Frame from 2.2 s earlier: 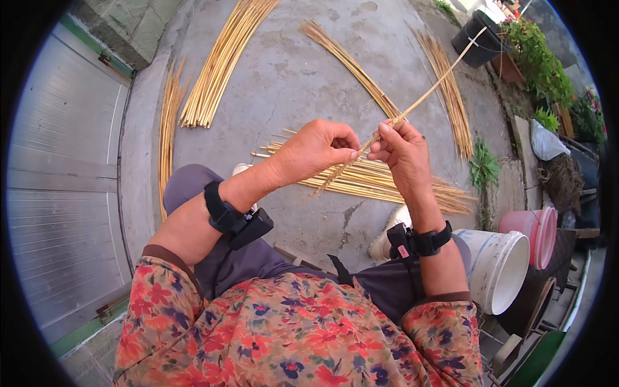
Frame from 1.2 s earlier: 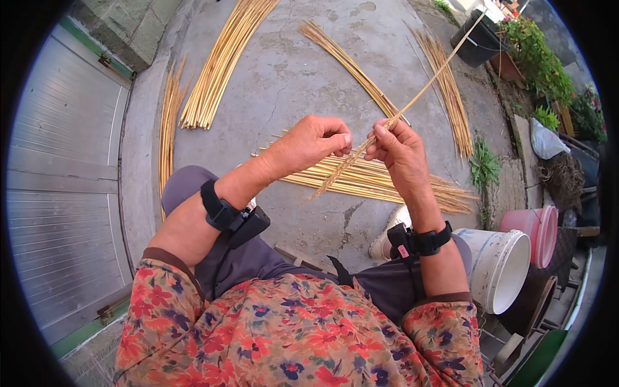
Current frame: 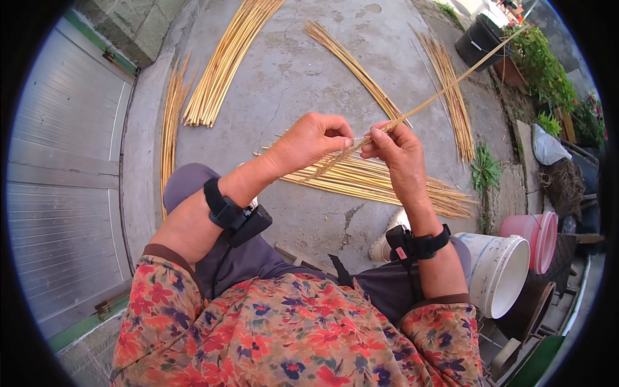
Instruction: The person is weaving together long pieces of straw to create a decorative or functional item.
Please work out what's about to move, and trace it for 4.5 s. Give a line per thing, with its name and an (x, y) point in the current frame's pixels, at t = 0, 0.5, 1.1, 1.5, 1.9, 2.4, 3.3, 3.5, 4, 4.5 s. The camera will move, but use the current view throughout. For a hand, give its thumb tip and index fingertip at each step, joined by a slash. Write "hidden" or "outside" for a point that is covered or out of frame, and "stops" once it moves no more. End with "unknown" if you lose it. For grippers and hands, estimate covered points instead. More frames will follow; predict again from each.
long straw stalk with seed head: (399, 120) (409, 125) (399, 119) (398, 118) (397, 119) (405, 119) (404, 121) (416, 121) (409, 122) (406, 123)
left hand: (348, 142)/(348, 143) (348, 146)/(345, 147) (349, 156)/(348, 151) (348, 151)/(348, 151) (345, 152)/(342, 153) (352, 151)/(352, 147) (340, 146)/(337, 142) (334, 142)/(325, 140) (351, 156)/(351, 153) (348, 152)/(346, 151)
right hand: (378, 130)/(373, 128) (393, 128)/(389, 128) (377, 126)/(377, 130) (377, 123)/(376, 129) (373, 127)/(374, 133) (387, 124)/(387, 133) (380, 126)/(379, 130) (395, 122)/(392, 127) (388, 125)/(385, 129) (383, 127)/(382, 131)

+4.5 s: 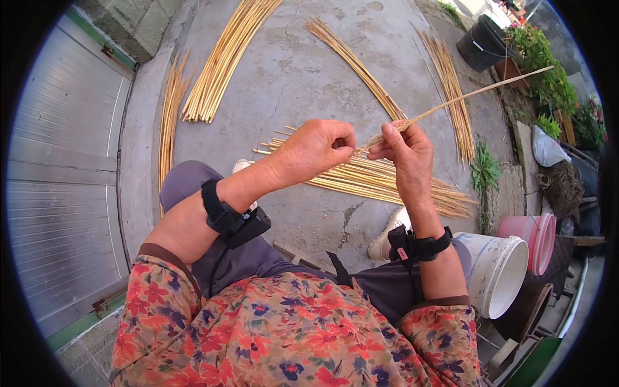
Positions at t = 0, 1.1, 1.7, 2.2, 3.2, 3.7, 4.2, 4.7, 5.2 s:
long straw stalk with seed head: (409, 122) (427, 131) (414, 125) (413, 129) (417, 132) (412, 130) (415, 133) (430, 138) (424, 132)
left hand: (350, 150)/(348, 149) (355, 147)/(354, 144) (353, 151)/(351, 150) (350, 142)/(343, 143) (363, 162)/(365, 157) (356, 157)/(356, 152) (342, 137)/(338, 139) (360, 163)/(360, 161) (360, 159)/(361, 157)
right hand: (386, 126)/(385, 130) (409, 132)/(404, 135) (393, 129)/(389, 131) (389, 131)/(387, 133) (396, 135)/(394, 137) (391, 134)/(389, 136) (400, 133)/(398, 136) (418, 136)/(411, 138) (404, 133)/(401, 136)

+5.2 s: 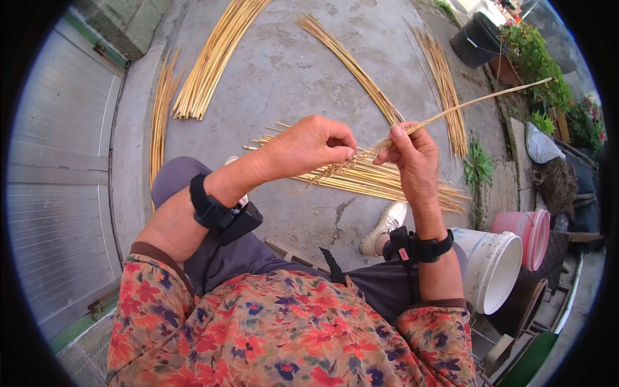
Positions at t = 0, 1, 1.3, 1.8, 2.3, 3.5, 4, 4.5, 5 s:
long straw stalk with seed head: (416, 127) (412, 132) (431, 133) (423, 133) (417, 129) (374, 88) (362, 73) stops
left hand: (350, 155)/(351, 153) (342, 149)/(341, 146) (326, 163)/(321, 159) (357, 163)/(359, 158) (346, 153)/(349, 151) (363, 118)/(365, 124) (357, 111)/(362, 116) (343, 107)/(342, 110) (341, 106)/(339, 110)
right hand: (396, 128)/(393, 131) (392, 132)/(390, 133) (425, 127)/(416, 130) (408, 132)/(403, 133) (398, 129)/(393, 132) (380, 133)/(372, 134) (367, 131)/(361, 133) (365, 115)/(359, 111) (352, 114)/(346, 105)

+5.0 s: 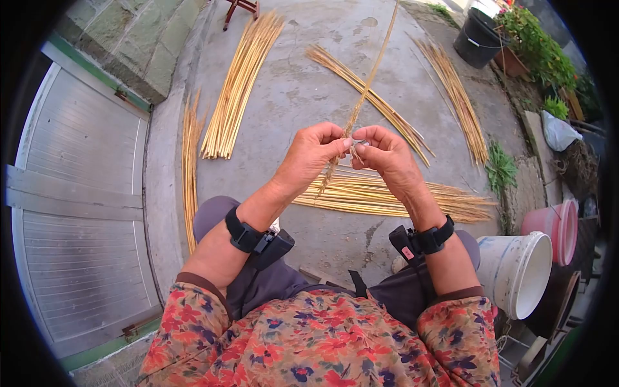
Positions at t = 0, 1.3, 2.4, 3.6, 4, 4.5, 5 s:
long straw stalk with seed head: (360, 103) (362, 101) (372, 104) (378, 118) (378, 114) (379, 112) (386, 118)
left hand: (349, 140)/(348, 143) (354, 139)/(354, 140) (362, 140)/(365, 139) (359, 151)/(354, 152) (358, 146)/(354, 147) (362, 149)/(356, 151) (366, 151)/(362, 153)
right hand: (360, 146)/(354, 137) (369, 148)/(368, 136) (369, 150)/(373, 136) (366, 153)/(366, 147) (367, 155)/(367, 148) (374, 160)/(379, 150) (373, 155)/(374, 146)

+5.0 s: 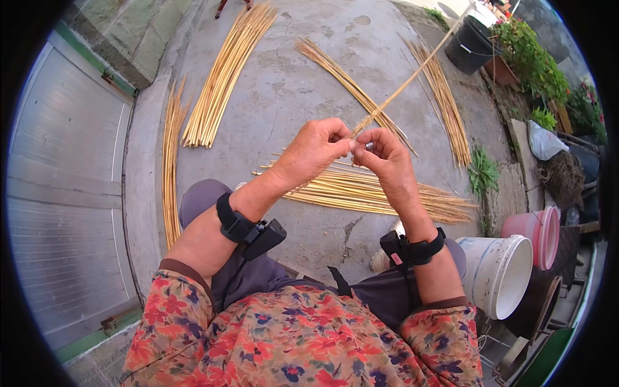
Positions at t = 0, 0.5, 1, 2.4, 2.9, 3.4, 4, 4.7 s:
long straw stalk with seed head: (375, 112) (366, 107) (368, 109) (371, 108) (353, 86) (371, 101) (370, 105) (374, 108)
left hand: (352, 144)/(348, 146) (350, 138)/(345, 142) (350, 141)/(345, 144) (350, 141)/(343, 144) (343, 125)/(340, 129) (358, 139)/(354, 144) (351, 140)/(349, 146) (355, 142)/(354, 143)
right hand: (359, 148)/(361, 140) (359, 146)/(356, 141) (357, 151)/(356, 142) (353, 148)/(356, 138) (367, 171)/(367, 164) (366, 149)/(373, 139) (357, 146)/(359, 136) (358, 146)/(359, 135)

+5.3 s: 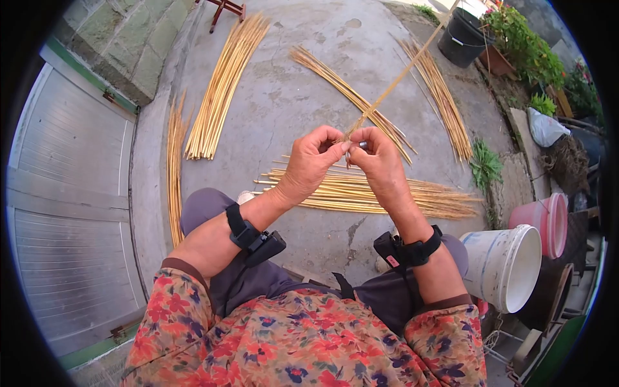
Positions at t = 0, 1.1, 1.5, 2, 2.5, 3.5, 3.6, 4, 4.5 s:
long straw stalk with seed head: (369, 110) (328, 91) (337, 97) (334, 96) (336, 98) (342, 100) (342, 99) (347, 104) (324, 90)
left hand: (345, 145)/(345, 143) (319, 129)/(318, 128) (323, 129)/(321, 128) (325, 131)/(322, 130) (324, 134)/(320, 130) (325, 134)/(321, 132) (325, 134)/(322, 131) (326, 138)/(321, 134) (318, 127)/(319, 125)

